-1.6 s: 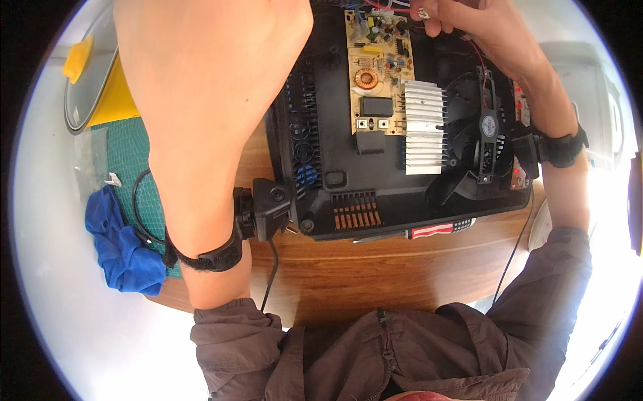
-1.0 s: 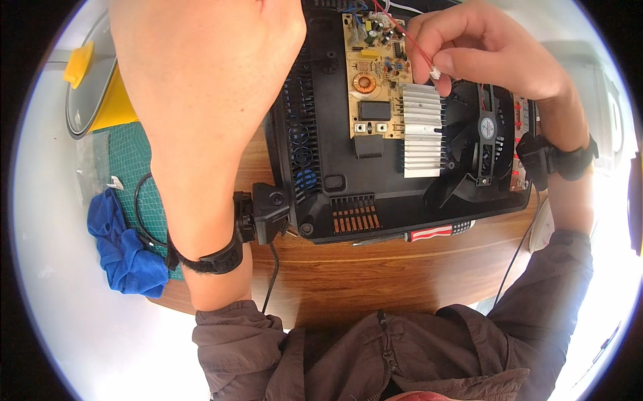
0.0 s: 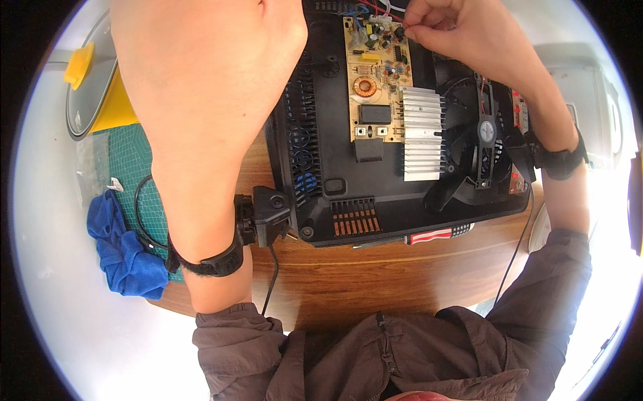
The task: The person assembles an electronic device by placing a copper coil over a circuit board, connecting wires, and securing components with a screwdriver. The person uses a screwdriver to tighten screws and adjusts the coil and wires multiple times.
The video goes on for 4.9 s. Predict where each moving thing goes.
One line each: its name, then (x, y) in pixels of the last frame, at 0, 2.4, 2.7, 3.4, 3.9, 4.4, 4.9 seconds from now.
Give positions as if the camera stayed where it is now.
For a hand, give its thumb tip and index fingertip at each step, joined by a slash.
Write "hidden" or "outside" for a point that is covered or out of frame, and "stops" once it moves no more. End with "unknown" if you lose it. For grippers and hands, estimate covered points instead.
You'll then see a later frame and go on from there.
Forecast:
round copper induction coil with leads: hidden hidden hidden (472, 6) (402, 52) (389, 71) (401, 68)
right hand: (419, 32)/(415, 27) (412, 21)/(407, 14) (413, 22)/(406, 13) (547, 24)/(494, 22) (478, 53)/(454, 29) (452, 79)/(447, 38) (460, 82)/(457, 41)

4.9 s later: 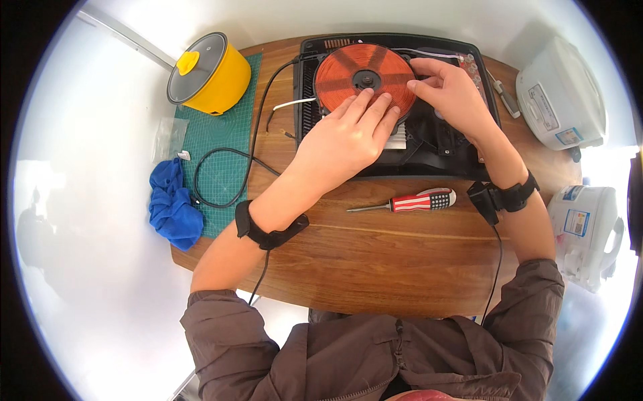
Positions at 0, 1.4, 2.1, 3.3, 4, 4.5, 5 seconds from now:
round copper induction coil with leads: (366, 81) (396, 87) (388, 92) (380, 98) (378, 101) stops
left hand: (369, 130)/(393, 107) (320, 90)/(320, 77) (325, 83)/(328, 73) (320, 81)/(327, 70) (321, 81)/(326, 72) (320, 84)/(326, 74) (316, 90)/(321, 80)
right hand: (410, 83)/(413, 60) (437, 60)/(425, 48) (427, 67)/(419, 52) (425, 98)/(416, 63) (428, 121)/(412, 72) (420, 125)/(417, 83) (413, 158)/(410, 98)

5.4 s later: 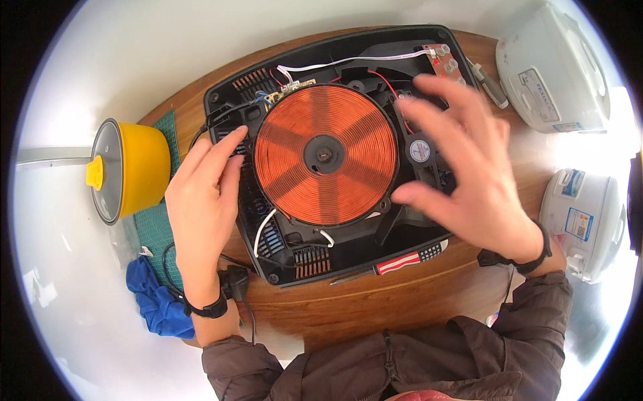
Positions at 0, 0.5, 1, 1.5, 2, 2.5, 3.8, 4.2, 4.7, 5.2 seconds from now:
round copper induction coil with leads: (325, 154) (325, 154) (325, 154) (325, 154) (325, 154) (325, 154) (325, 154) (330, 122) (328, 124) (319, 108)
black induction cooker base with circuit board: (347, 153) (347, 153) (347, 153) (347, 153) (347, 153) (347, 153) (347, 153) (347, 153) (347, 153) (366, 220)
left hand: (234, 160)/(239, 132) (327, 233)/(351, 171) (324, 234)/(355, 177) (327, 236)/(354, 179) (325, 236)/(354, 178) (252, 193)/(251, 142) (267, 232)/(252, 211) (292, 223)/(263, 184) (301, 203)/(244, 149) (240, 178)/(184, 135)
right hand: (412, 190)/(413, 107) (512, 126)/(520, 79) (506, 128)/(518, 85) (498, 133)/(492, 91) (495, 135)/(488, 94) (499, 139)/(499, 96) (364, 209)/(333, 151) (336, 104)/(331, 57) (317, 86)/(307, 54) (293, 27)/(277, 17)

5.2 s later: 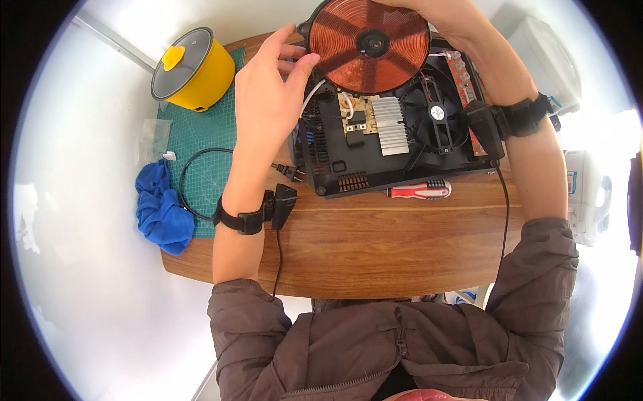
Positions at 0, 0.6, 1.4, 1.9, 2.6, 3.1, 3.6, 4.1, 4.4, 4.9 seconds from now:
round copper induction coil with leads: (371, 43) (391, 25) (396, 30) (402, 44) (396, 48) (395, 52) (394, 55) (387, 64) (389, 64) (388, 71)
left hand: (316, 61)/(291, 29) (298, 45)/(303, 30) (311, 68)/(289, 45) (321, 99)/(334, 85) (334, 108)/(335, 104) (335, 119)/(336, 112) (335, 126)/(334, 119) (333, 128)/(332, 123) stops
right hand: outside outside outside outside (383, 6)/(370, 7) (379, 8)/(366, 10) (377, 13)/(363, 15) (370, 23)/(358, 25) (374, 24)/(363, 22) (388, 35)/(377, 20)

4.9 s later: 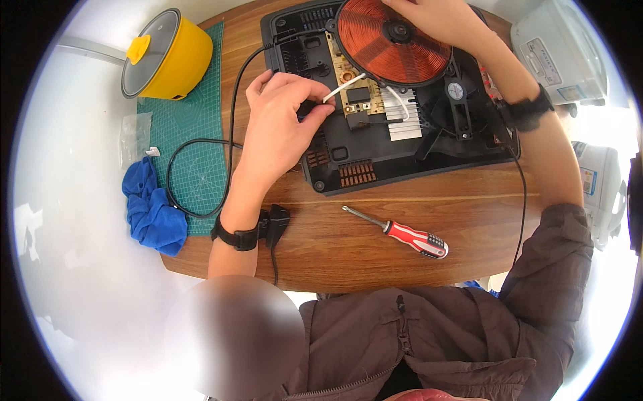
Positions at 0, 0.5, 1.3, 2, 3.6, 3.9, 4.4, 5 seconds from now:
round copper induction coil with leads: (395, 37) (393, 36) (380, 30) (363, 26) (337, 27) (356, 32) (367, 36) (373, 34)
left hand: (327, 108)/(327, 102) (323, 105)/(324, 97) (308, 106)/(311, 93) (291, 103)/(293, 92) (266, 99)/(268, 88) (285, 100)/(288, 91) (298, 106)/(300, 92) (307, 110)/(309, 97)
right hand: outside (550, 111)/(547, 90) (526, 157)/(527, 150) (521, 150)/(522, 140) (529, 135)/(528, 124) (515, 149)/(515, 137) (513, 147)/(514, 141) (521, 141)/(520, 138)

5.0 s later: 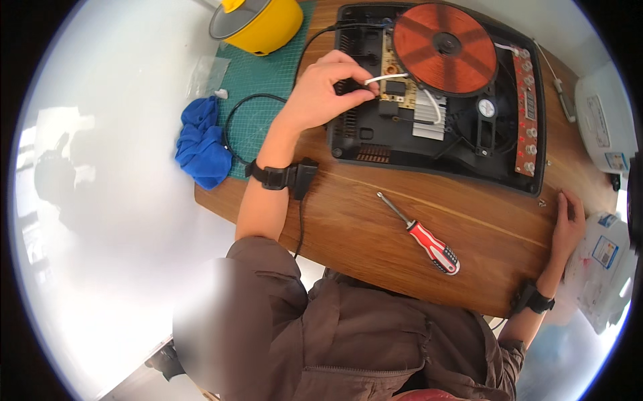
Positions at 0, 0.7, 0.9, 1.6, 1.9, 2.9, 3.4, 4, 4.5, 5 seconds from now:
red and white flag-pattern screwdriver: (422, 237) (422, 237) (422, 237) (422, 237) (422, 237) (422, 237) (422, 237) (416, 234) (434, 182) (451, 170)
small brass screw: hidden hidden (536, 146) (462, 171) (450, 176) (458, 216) (455, 208) (355, 122) (336, 93) (325, 95)
left hand: (368, 98)/(372, 88) (366, 93)/(371, 82) (363, 94)/(370, 76) (425, 167)/(438, 141) (434, 181)/(446, 166) (449, 223)/(451, 208) (442, 215)/(449, 201) (368, 129)/(368, 116) (348, 100)/(342, 86) (337, 103)/(333, 90)
right hand: (562, 198)/(562, 194) (576, 170)/(578, 162) (542, 152)/(545, 144) (468, 174)/(470, 168) (455, 180)/(461, 171) (455, 219)/(468, 208) (462, 212)/(469, 200) (428, 245)/(440, 235) (449, 214)/(462, 191) (463, 201)/(480, 176)

